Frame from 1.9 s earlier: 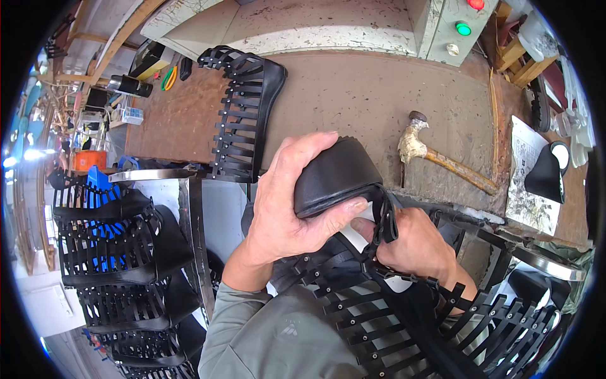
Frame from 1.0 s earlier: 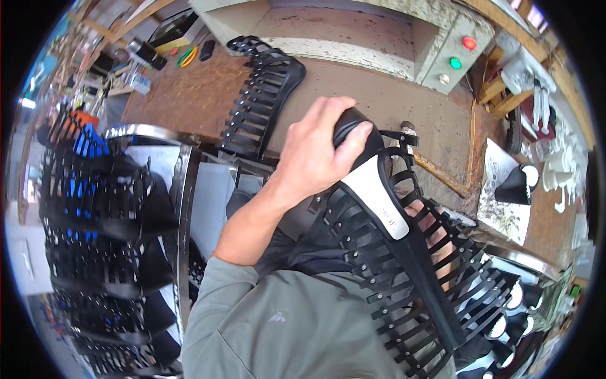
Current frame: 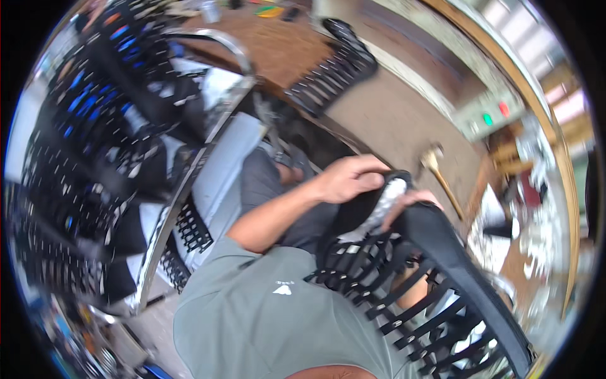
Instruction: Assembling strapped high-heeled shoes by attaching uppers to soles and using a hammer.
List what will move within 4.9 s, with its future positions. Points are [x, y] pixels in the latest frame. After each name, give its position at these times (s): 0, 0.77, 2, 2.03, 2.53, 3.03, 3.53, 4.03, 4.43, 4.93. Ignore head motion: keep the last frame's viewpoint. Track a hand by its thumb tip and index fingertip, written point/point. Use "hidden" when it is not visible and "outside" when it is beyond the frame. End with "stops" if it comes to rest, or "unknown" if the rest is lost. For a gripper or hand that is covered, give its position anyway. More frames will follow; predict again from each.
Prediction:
black strappy wedge sandal boot: [417, 246] [392, 247] [416, 258] [417, 258] [419, 248] [432, 241] [399, 200] [393, 212] [395, 210] [394, 187]
left hand: [383, 182]/[387, 175] [356, 204]/[364, 168] [384, 272]/[388, 199] [386, 271]/[389, 200] [390, 263]/[388, 207] [401, 239]/[400, 199] [386, 195]/[383, 168] [377, 217]/[380, 164] [377, 209]/[372, 164] [363, 174]/[364, 156]
right hand: [412, 235]/[403, 215] [387, 212]/[401, 194] [392, 231]/[399, 217] [393, 233]/[400, 218] [399, 233]/[406, 207] [407, 230]/[402, 213] [385, 206]/[389, 189] [367, 218]/[372, 206] [373, 222]/[380, 206] [388, 183]/[382, 169]

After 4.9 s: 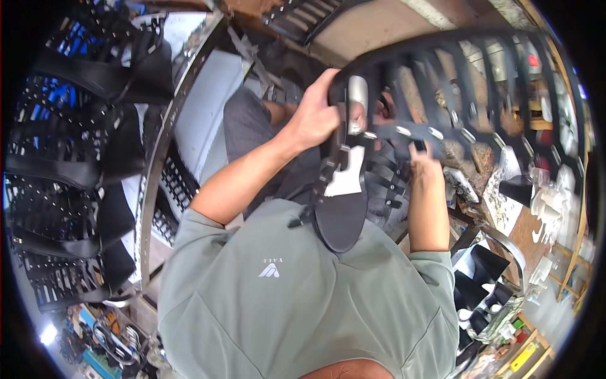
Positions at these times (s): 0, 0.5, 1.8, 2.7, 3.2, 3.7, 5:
black strappy wedge sandal boot: [398, 123] [235, 164] [252, 182] [359, 199] [315, 221] [397, 157] [376, 189]
left hand: [356, 108]/[355, 86] [299, 141]/[314, 89] [291, 109]/[285, 61] [365, 115]/[394, 54] [349, 104]/[369, 65] [305, 58]/[336, 70] [350, 175]/[344, 110]
right hand: [390, 117]/[380, 100] [326, 192]/[336, 88] [333, 173]/[358, 69] [414, 143]/[382, 106] [361, 139]/[365, 120] [379, 143]/[371, 114] [379, 140]/[382, 94]

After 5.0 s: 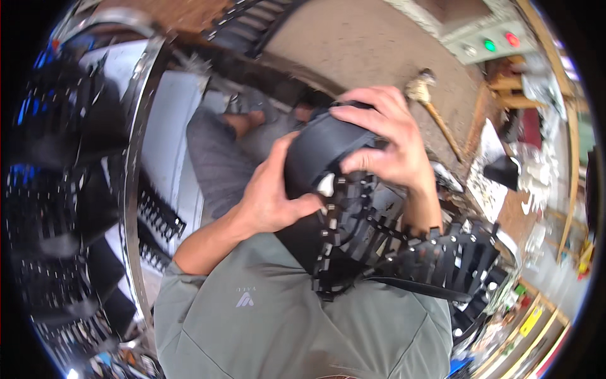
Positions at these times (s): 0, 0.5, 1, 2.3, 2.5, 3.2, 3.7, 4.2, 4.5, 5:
black strappy wedge sandal boot: [346, 218] [321, 225] [328, 207] [286, 152] [294, 144] [317, 179] [301, 263] [300, 268] [281, 255] [276, 239]
wooden-handled hammer: [431, 110] [431, 110] [431, 110] [431, 110] [431, 110] [408, 102] [430, 108] [310, 228] [316, 219] [326, 213]
black wedge sole: [502, 171] [502, 171] [502, 171] outside outside outside stops
left hand: [317, 203]/[301, 131] [240, 124]/[267, 101] [216, 141]/[248, 98] [189, 123]/[209, 106] [205, 109]/[225, 94] [196, 145]/[216, 104] [204, 240]/[204, 132] [235, 247]/[229, 134] [231, 218]/[238, 119] [240, 193]/[237, 117]
right hand: [343, 164]/[340, 113] [415, 109]/[410, 82] [424, 98]/[448, 83] outside outside [399, 115]/[396, 101] [433, 76]/[428, 66] [366, 197]/[320, 165] [331, 241]/[310, 206] [326, 229]/[313, 195]

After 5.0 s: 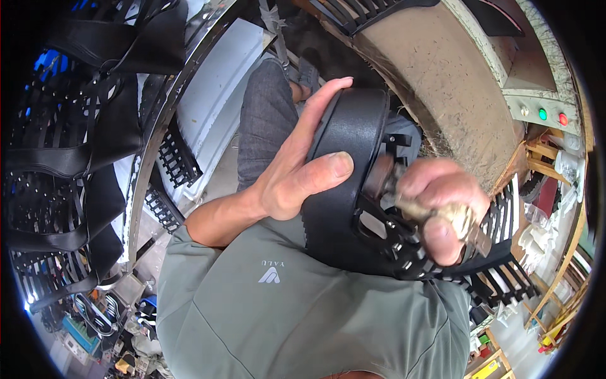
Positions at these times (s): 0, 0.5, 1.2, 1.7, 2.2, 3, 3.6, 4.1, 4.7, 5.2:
black strappy wedge sandal boot: [360, 223] [369, 223] [374, 223] [383, 222] [386, 236] [350, 222] [357, 229] [381, 253] [370, 232] [405, 184]
wooden-handled hammer: [431, 213] [467, 231] [450, 221] [444, 240] [468, 230] [424, 250] [425, 244] [452, 259] [461, 232] hidden
left hand: [350, 164]/[349, 85] [371, 111]/[376, 63] [375, 130]/[367, 86] [365, 138]/[353, 96] [426, 149]/[420, 97] [329, 120]/[342, 110] [364, 128]/[367, 94] [398, 171]/[401, 87] [388, 133]/[383, 102] [339, 193]/[342, 141]
right hand: [423, 228]/[427, 194] [457, 251]/[442, 213] [429, 257]/[416, 227] [414, 251]/[422, 204] [466, 237]/[427, 208] [396, 265]/[391, 244] [408, 261]/[405, 240] [424, 285]/[434, 247] [409, 216]/[415, 184] unknown

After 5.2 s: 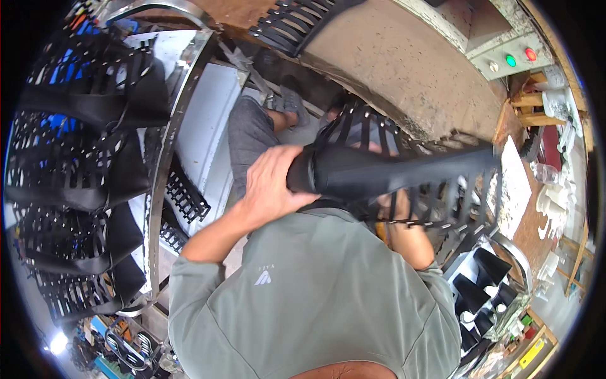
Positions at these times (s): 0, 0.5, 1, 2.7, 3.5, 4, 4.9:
black strappy wedge sandal boot: [374, 175] [390, 229] [409, 248] [336, 154] [330, 166] [344, 159] [329, 154]
wooden-handled hammer: hidden hidden hidden [398, 234] [394, 252] [427, 224] [360, 234]
left hand: [314, 198]/[301, 151] [322, 247]/[317, 182] [332, 257]/[336, 200] [329, 102]/[325, 129] [317, 93]/[316, 128] [251, 118]/[317, 97] [276, 204]/[289, 156]

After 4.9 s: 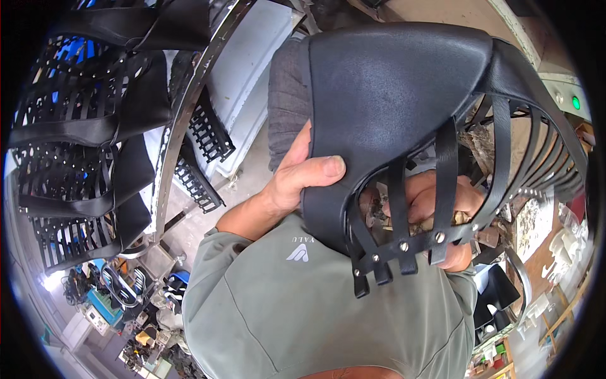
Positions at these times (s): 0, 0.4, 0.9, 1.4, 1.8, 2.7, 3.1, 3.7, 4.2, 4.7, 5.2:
black strappy wedge sandal boot: [417, 123] [435, 129] [438, 116] [429, 131] [403, 122] [443, 111] [413, 18] [454, 106] [479, 161] [475, 180] [409, 259]
wooden-handled hammer: [431, 227] [446, 233] [454, 251] [448, 251] [434, 248] [471, 207] [522, 112] [532, 135] stops
left hand: [343, 164]/[362, 110] [362, 168]/[375, 104] [379, 144]/[394, 101] [362, 138]/[378, 109] [332, 135]/[347, 114] [373, 153]/[382, 96] [329, 74]/[354, 51] [359, 167]/[364, 101] [380, 172]/[385, 109] [378, 190]/[387, 136] [344, 241]/[377, 199]
right hand: [419, 250]/[407, 223] [420, 264]/[422, 232] [448, 202]/[452, 225] [409, 258]/[410, 230] [402, 264]/[391, 246] [426, 210]/[429, 193] [518, 103]/[517, 86] [463, 135]/[463, 89] [475, 248]/[498, 188] [469, 228]/[486, 149] [412, 283]/[397, 260]

